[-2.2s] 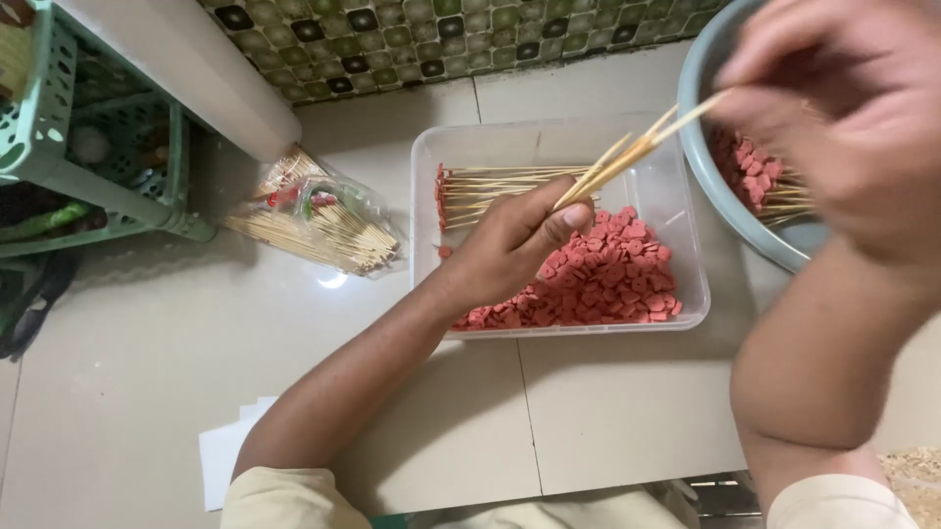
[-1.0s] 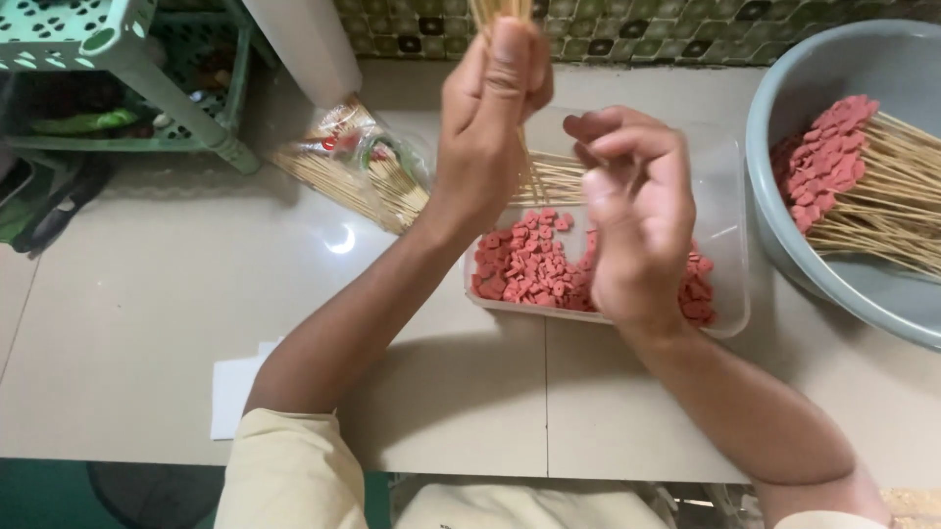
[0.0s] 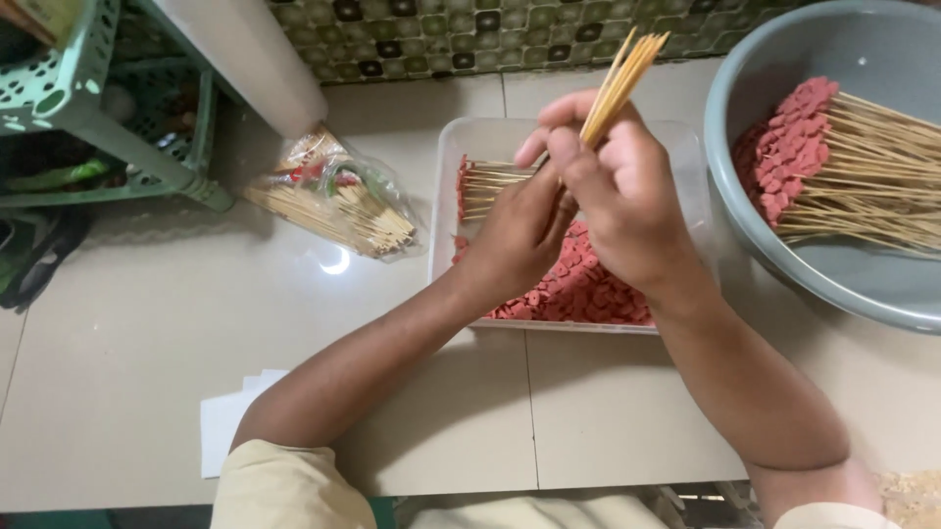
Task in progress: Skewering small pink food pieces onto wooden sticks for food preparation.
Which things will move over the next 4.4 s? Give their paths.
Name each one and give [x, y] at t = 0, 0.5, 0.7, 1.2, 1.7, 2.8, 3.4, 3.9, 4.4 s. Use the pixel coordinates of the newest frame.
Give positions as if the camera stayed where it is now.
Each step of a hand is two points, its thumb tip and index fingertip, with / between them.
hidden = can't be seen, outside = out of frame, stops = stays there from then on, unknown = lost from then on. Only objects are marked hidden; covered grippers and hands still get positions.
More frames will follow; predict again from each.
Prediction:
bundle of wooden skewers: [603, 115] [599, 102] [608, 118] [597, 117] [596, 108] [570, 192] [577, 177] [590, 145] [562, 112]
left hand: [583, 190]/[591, 172] [574, 179]/[579, 203] [579, 184]/[580, 209] [573, 185]/[589, 199] [564, 186]/[583, 201] [553, 235]/[563, 232] [560, 230]/[574, 227] [563, 215]/[602, 196] [546, 183]/[557, 223]
right hand: [566, 131]/[544, 127] [602, 106]/[603, 54] [630, 90]/[672, 4] [597, 113]/[667, 1] [576, 119]/[569, 84] [530, 230]/[503, 194] [534, 211]/[516, 186] [539, 186]/[516, 194] [544, 150]/[521, 164]

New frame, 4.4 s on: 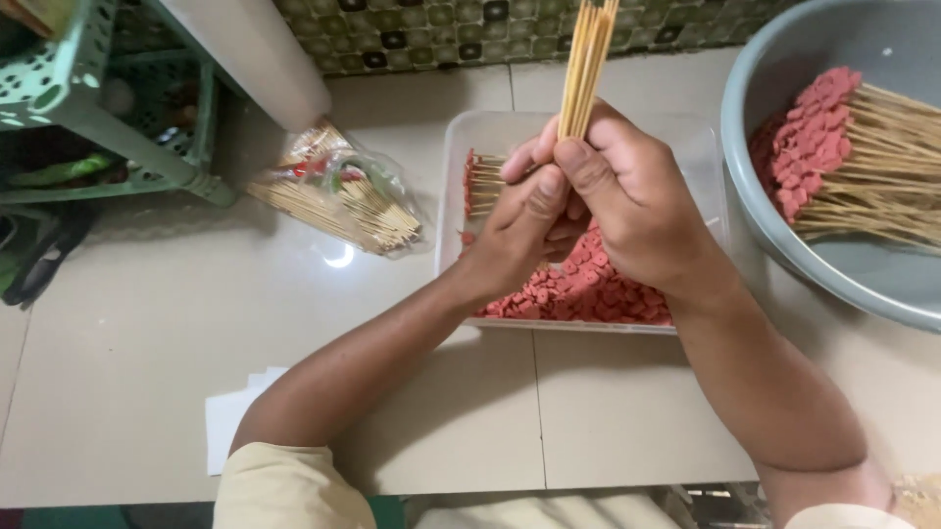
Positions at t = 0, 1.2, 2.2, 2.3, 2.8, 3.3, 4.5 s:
bundle of wooden skewers: [578, 103] [589, 212] [612, 180] [618, 169] [634, 168] stops
left hand: [560, 179]/[570, 220] [492, 228]/[519, 249] [538, 279]/[542, 294] [553, 257]/[560, 272] [571, 132]/[567, 126] [563, 120]/[562, 113] [569, 123]/[569, 102]
right hand: [559, 144]/[533, 159] [608, 238]/[602, 226] [620, 201]/[603, 180] [623, 195]/[606, 171] [628, 192]/[627, 169] [624, 198]/[626, 186] [627, 193]/[630, 186]

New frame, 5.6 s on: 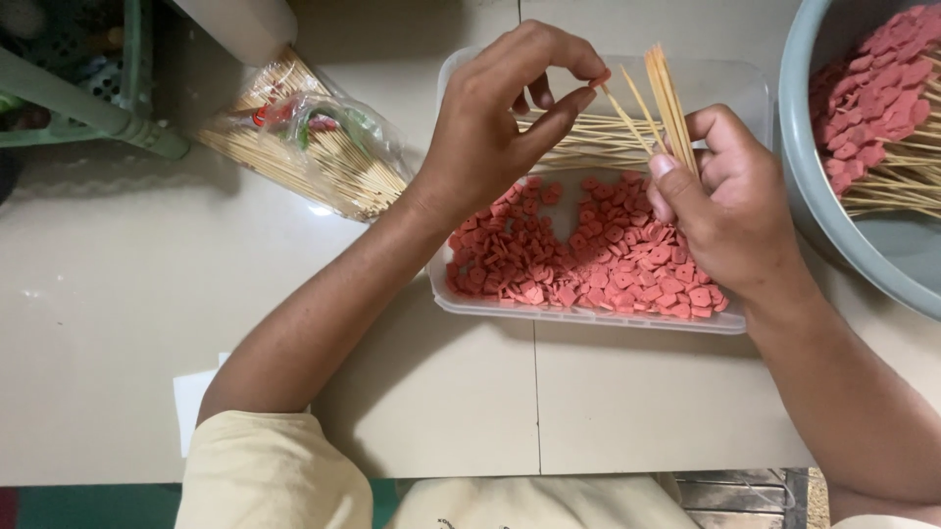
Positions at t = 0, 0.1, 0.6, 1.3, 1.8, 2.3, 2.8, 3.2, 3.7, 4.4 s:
bundle of wooden skewers: [673, 125] [674, 126] [677, 117] [686, 84] [565, 84] [567, 97] [568, 61] [590, 172] stops
small pink food piece: [600, 78] [600, 78] [605, 74] [572, 39] hidden hidden hidden hidden hidden hidden
left hand: [594, 89]/[601, 81] [593, 89]/[601, 82] [538, 104]/[605, 75] [623, 188]/[652, 196] [575, 258]/[569, 262] [575, 264]/[573, 270] [576, 251]/[571, 253] [560, 226]/[565, 239] [548, 239]/[561, 255] [586, 284]/[603, 286]
right hand: [655, 157]/[661, 156] [655, 156]/[660, 156] [660, 149]/[661, 157] [673, 108]/[676, 129] [580, 102]/[576, 95] [580, 114]/[563, 101] [574, 87]/[578, 78] [611, 199]/[607, 194] [635, 213]/[627, 194] [637, 214]/[617, 188]

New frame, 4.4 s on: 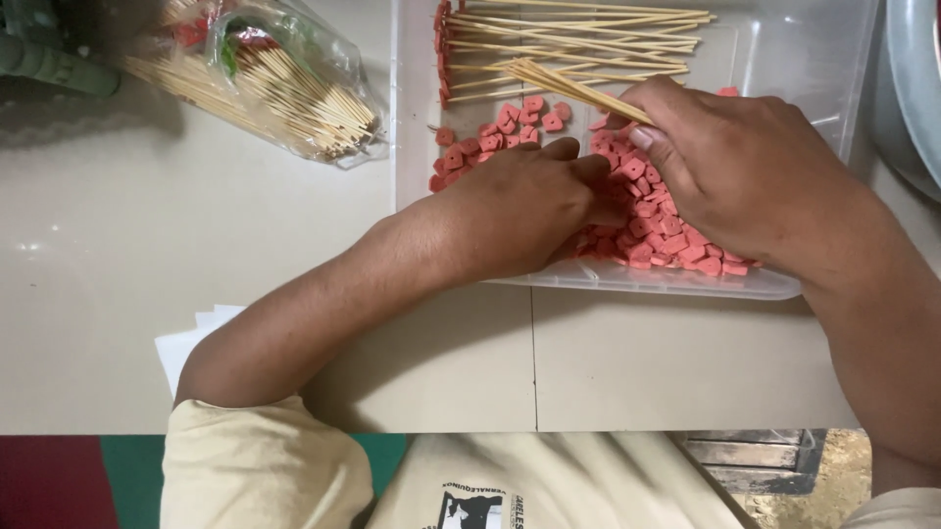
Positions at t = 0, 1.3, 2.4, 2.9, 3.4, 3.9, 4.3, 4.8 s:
bundle of wooden skewers: [606, 101] outside [734, 16] [734, 20] [734, 20] [725, 23] [718, 23] [731, 13]
small pink food piece: hidden [657, 97] outside outside outside outside outside outside
left hand: [595, 238]/[617, 239] [635, 113]/[662, 100] outside outside outside outside outside outside
right hand: [665, 149]/[641, 114] [723, 51]/[688, 24] [703, 71]/[713, 58] [705, 70]/[714, 55] [702, 70]/[717, 53] [702, 72]/[711, 51] [699, 75]/[707, 52] [708, 68]/[715, 51]

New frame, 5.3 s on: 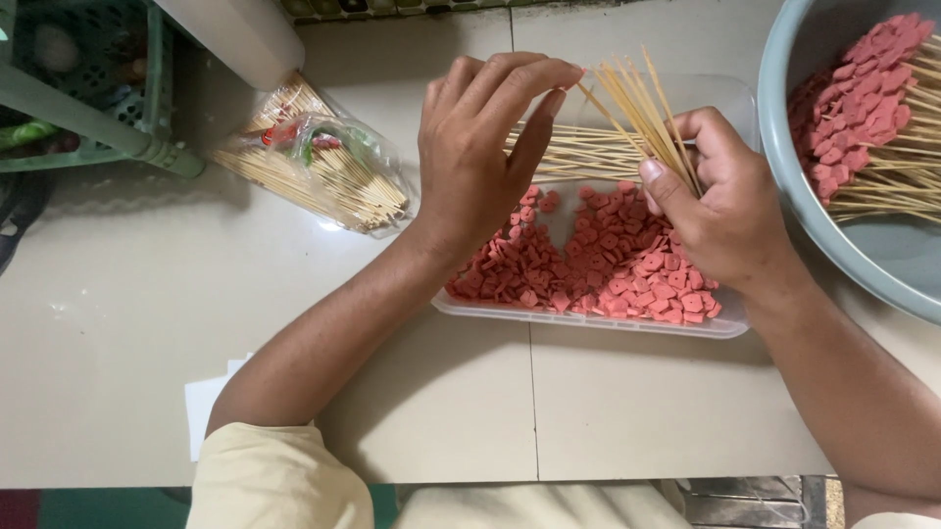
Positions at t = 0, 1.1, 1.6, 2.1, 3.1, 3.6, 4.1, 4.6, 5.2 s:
bundle of wooden skewers: [657, 132] [660, 137] [666, 134] [622, 132] [534, 121] [531, 108] [598, 122] [592, 182] [597, 182]
small pink food piece: [573, 76] [577, 83] [584, 75] [526, 125] hidden hidden hidden hidden hidden
left hand: [558, 91]/[572, 74] [550, 102]/[583, 79] [549, 104]/[574, 76] [636, 305]/[638, 296] [640, 297]/[615, 307] [639, 303]/[616, 307] [591, 217]/[565, 222] [537, 233]/[579, 215] [554, 256]/[585, 228]
right hand: [647, 165]/[653, 156] [648, 166]/[654, 157] [654, 161]/[658, 157] [628, 163]/[615, 160] [556, 138]/[551, 133] [572, 121]/[552, 113] [595, 137]/[582, 137] [621, 209]/[626, 200] [633, 211]/[623, 189]

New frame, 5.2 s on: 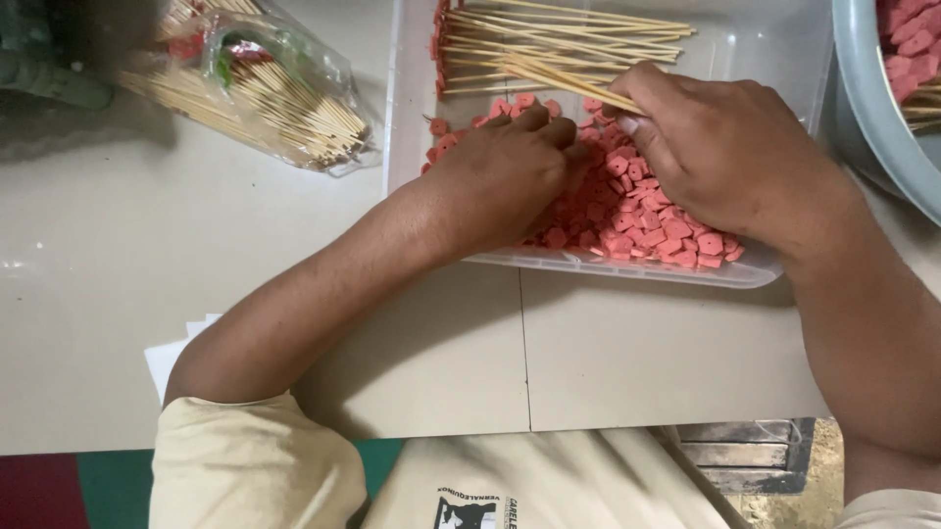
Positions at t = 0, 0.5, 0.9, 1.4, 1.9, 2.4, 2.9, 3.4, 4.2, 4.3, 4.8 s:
bundle of wooden skewers: [603, 94] [685, 18] [689, 14] [687, 21] [683, 25] [692, 20] [696, 14] [699, 12] [649, 26] [615, 39] [532, 26]
small pink food piece: hidden hidden outside outside outside outside outside outside [535, 5] [506, 43] hidden
left hand: [548, 191]/[585, 155] [561, 154]/[585, 147] outside outside outside outside outside outside [655, 234]/[624, 231] [653, 232]/[638, 222] [658, 230]/[631, 219]
right hand: [647, 132]/[634, 103] [683, 51]/[689, 36] [688, 50]/[693, 29] [680, 58]/[698, 48] [677, 61]/[694, 49] [682, 59]/[699, 43] [685, 57]/[703, 41] [689, 54]/[706, 41] [655, 70]/[651, 70] [635, 80]/[641, 81] [555, 53]/[571, 56]

